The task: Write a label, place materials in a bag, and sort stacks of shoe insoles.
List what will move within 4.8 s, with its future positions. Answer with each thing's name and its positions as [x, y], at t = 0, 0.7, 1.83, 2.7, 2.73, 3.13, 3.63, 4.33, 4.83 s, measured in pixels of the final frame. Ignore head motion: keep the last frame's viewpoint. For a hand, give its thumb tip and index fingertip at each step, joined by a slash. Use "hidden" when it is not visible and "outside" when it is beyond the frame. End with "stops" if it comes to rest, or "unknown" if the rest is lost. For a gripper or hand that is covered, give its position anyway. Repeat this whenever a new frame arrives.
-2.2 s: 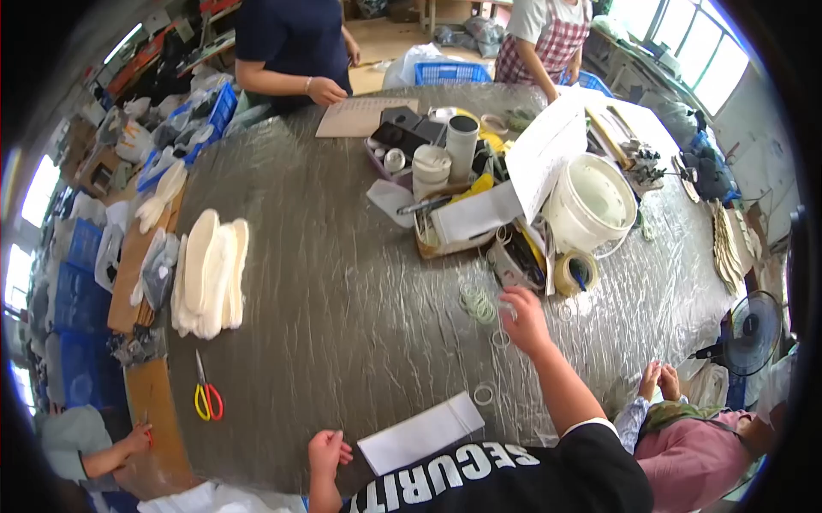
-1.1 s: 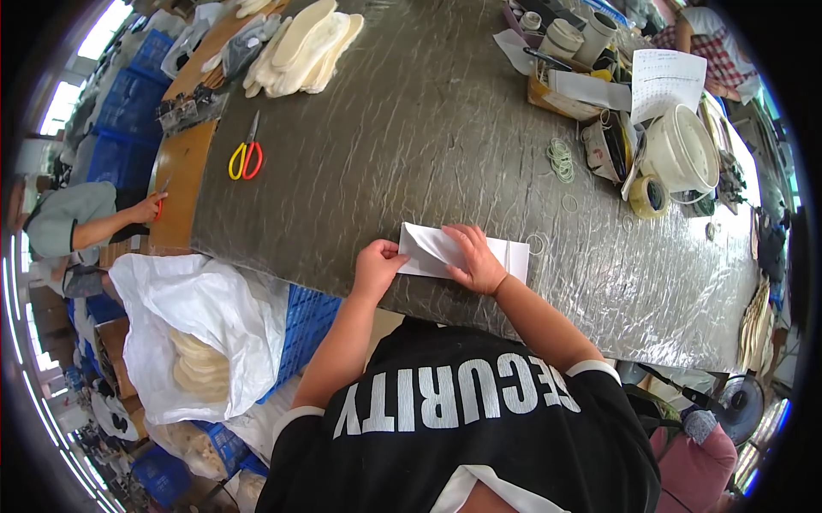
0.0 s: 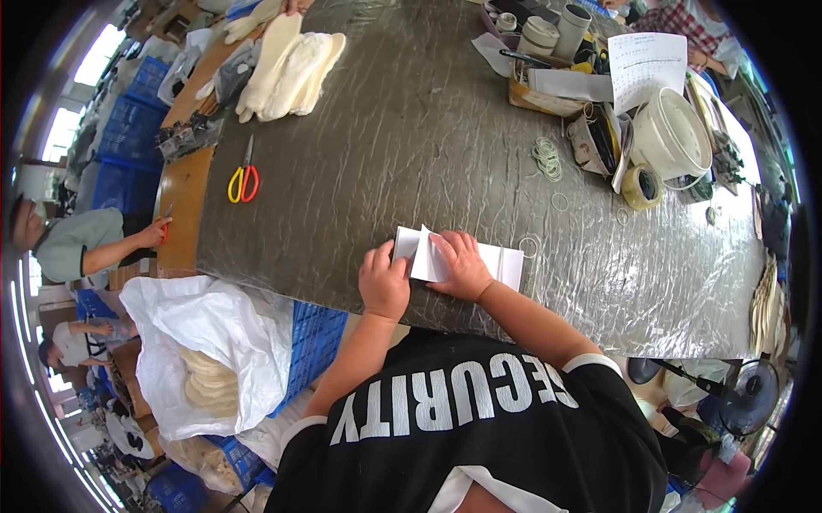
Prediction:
stack of white paper strips: [459, 259] [457, 260] [455, 263] [599, 239] stops
single white paper strip: [450, 258] [453, 259] [344, 219] [473, 234] [477, 233] [473, 251] [501, 235] [465, 247] [425, 246]
left hand: [401, 267]/[400, 264] [412, 262]/[414, 250] [317, 259]/[317, 255] [416, 225]/[421, 220] [419, 224]/[423, 219] [430, 227]/[439, 225] [483, 231]/[488, 223] [440, 236]/[437, 219] [407, 228]/[415, 224]
right hand: [432, 286]/[431, 236] [467, 289]/[472, 241] [467, 278]/[476, 242] [524, 233]/[528, 213] [517, 233]/[520, 214] [498, 242]/[495, 241] [543, 224]/[526, 208] [495, 251]/[489, 249] [453, 258]/[458, 244]

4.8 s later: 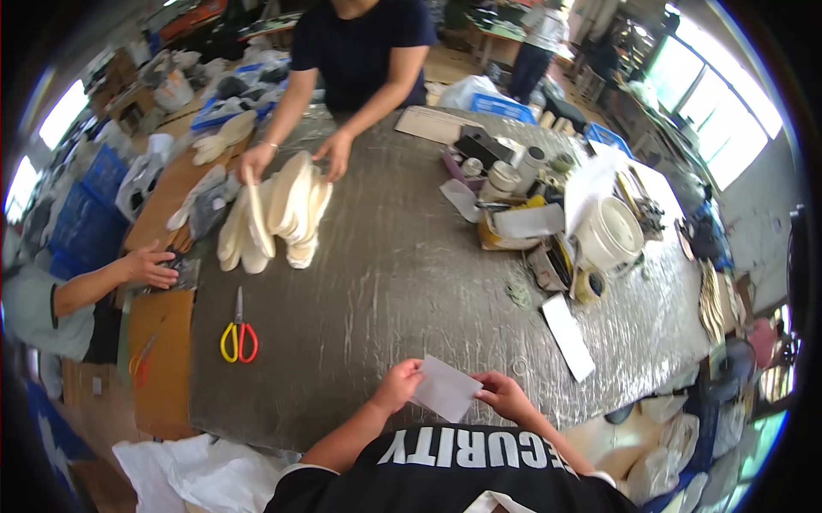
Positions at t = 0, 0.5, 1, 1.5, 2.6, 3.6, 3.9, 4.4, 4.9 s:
stack of white paper strips: [568, 337] [568, 337] [570, 334] [558, 339] [567, 350] [555, 376] [554, 366] stops
single white paper strip: [446, 389] [470, 363] [493, 346] [552, 314] [560, 303] [544, 340] [542, 353] [562, 344] [564, 343]
left hand: [426, 376]/[430, 371] [410, 358]/[428, 355] [484, 335]/[489, 329] [550, 315]/[545, 309] [559, 315]/[555, 312] [545, 357]/[542, 355] [542, 368]/[539, 366] [558, 366]/[554, 364] [555, 362]/[551, 364]
right hand: [474, 393]/[474, 381] [476, 369]/[484, 369] [567, 354]/[572, 352] [573, 365]/[572, 368] [573, 367]/[586, 361] [570, 391]/[570, 386] [569, 389]/[569, 386] [568, 391]/[567, 386] [562, 394]/[562, 391]

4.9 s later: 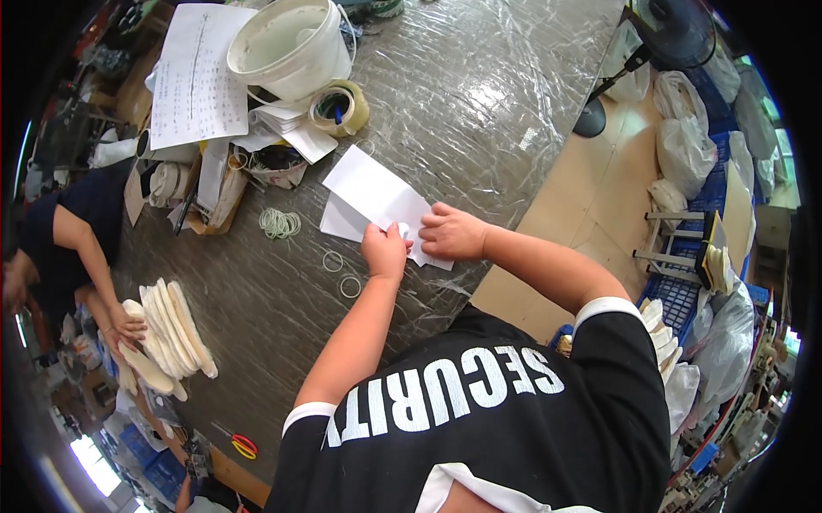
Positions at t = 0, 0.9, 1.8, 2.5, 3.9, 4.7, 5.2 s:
stack of white paper strips: [387, 232] [386, 234] [385, 241] [384, 249] [394, 253] [409, 243] [293, 231]
single white paper strip: [380, 199] [378, 206] [378, 210] [377, 215] [392, 240] [409, 238] hidden
left hand: [396, 223]/[395, 229] [400, 228]/[393, 232] [416, 241]/[416, 237] [423, 242]/[423, 244] [419, 246]/[423, 252] [395, 262]/[403, 272] [285, 359]/[289, 359]
right hand: [436, 250]/[433, 248] [436, 268]/[437, 252] [432, 269]/[434, 255] [436, 272]/[434, 256] [453, 241]/[464, 247] [470, 242]/[477, 233] [345, 179]/[338, 168]

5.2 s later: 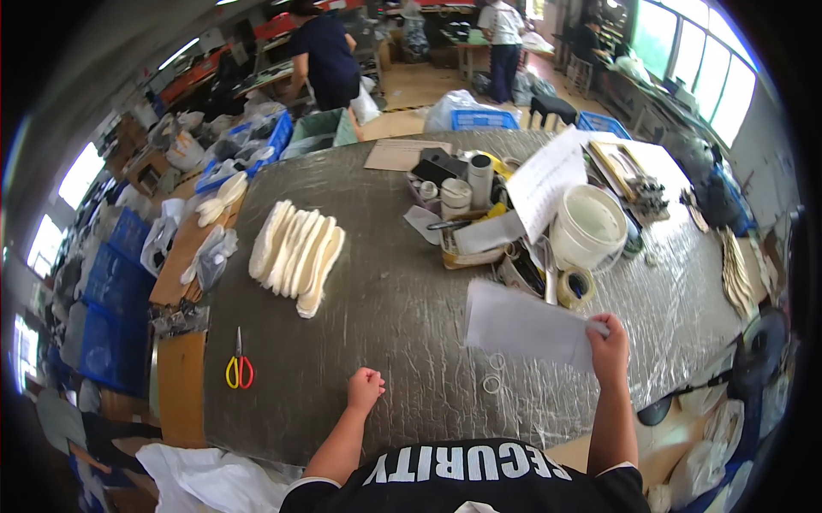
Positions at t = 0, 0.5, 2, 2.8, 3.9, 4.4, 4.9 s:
stack of white paper strips: [533, 326] [495, 249] [483, 240] stops
left hand: [380, 374]/[381, 377] [374, 377]/[375, 378] [313, 188]/[306, 172] [316, 177]/[313, 161] [307, 189]/[307, 180] [318, 177]/[318, 169] [321, 170]/[321, 162]
right hand: [589, 333]/[591, 325] [489, 287]/[493, 278] [492, 330]/[494, 318] [493, 332]/[497, 314] stops

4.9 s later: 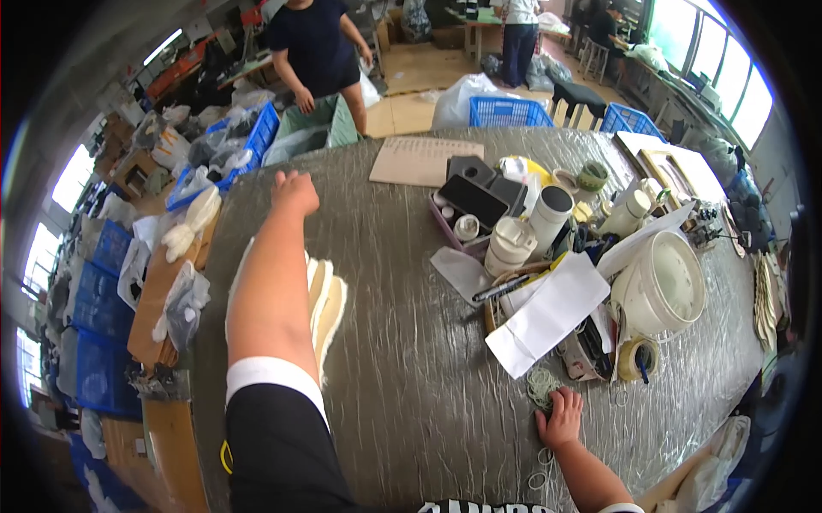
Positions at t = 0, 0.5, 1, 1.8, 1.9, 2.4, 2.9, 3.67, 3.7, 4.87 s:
left hand: [307, 195]/[307, 182] [314, 197]/[315, 186] [324, 216]/[316, 197] [322, 194]/[300, 201] [315, 191]/[295, 206] [354, 165]/[341, 146] [379, 207]/[367, 184] [372, 236]/[362, 223] [372, 236]/[361, 222] [366, 253]/[357, 241]

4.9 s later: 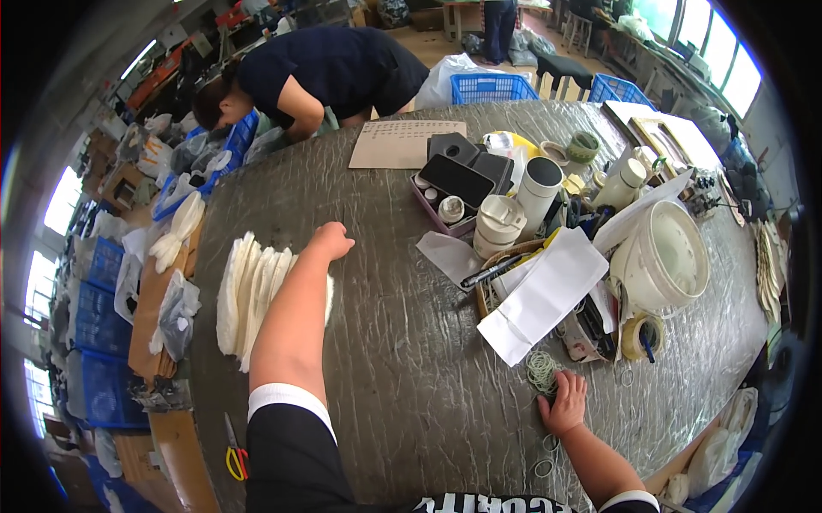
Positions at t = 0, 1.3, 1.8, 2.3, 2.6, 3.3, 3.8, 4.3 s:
crumpled white paper label: hidden hidden [253, 143] [253, 143] [253, 143] [307, 199] outside outside
left hand: [350, 244]/[340, 233] [333, 216]/[321, 223] [306, 203]/[309, 224] [263, 190]/[268, 214] [283, 185]/[254, 215] [345, 203]/[345, 199] outside outside
right hand: [541, 401]/[556, 374] [540, 400]/[556, 374] [543, 397]/[561, 370] [541, 399]/[558, 371] [541, 398]/[558, 372] [548, 392]/[559, 369] [546, 373]/[562, 350] [531, 446]/[538, 439]

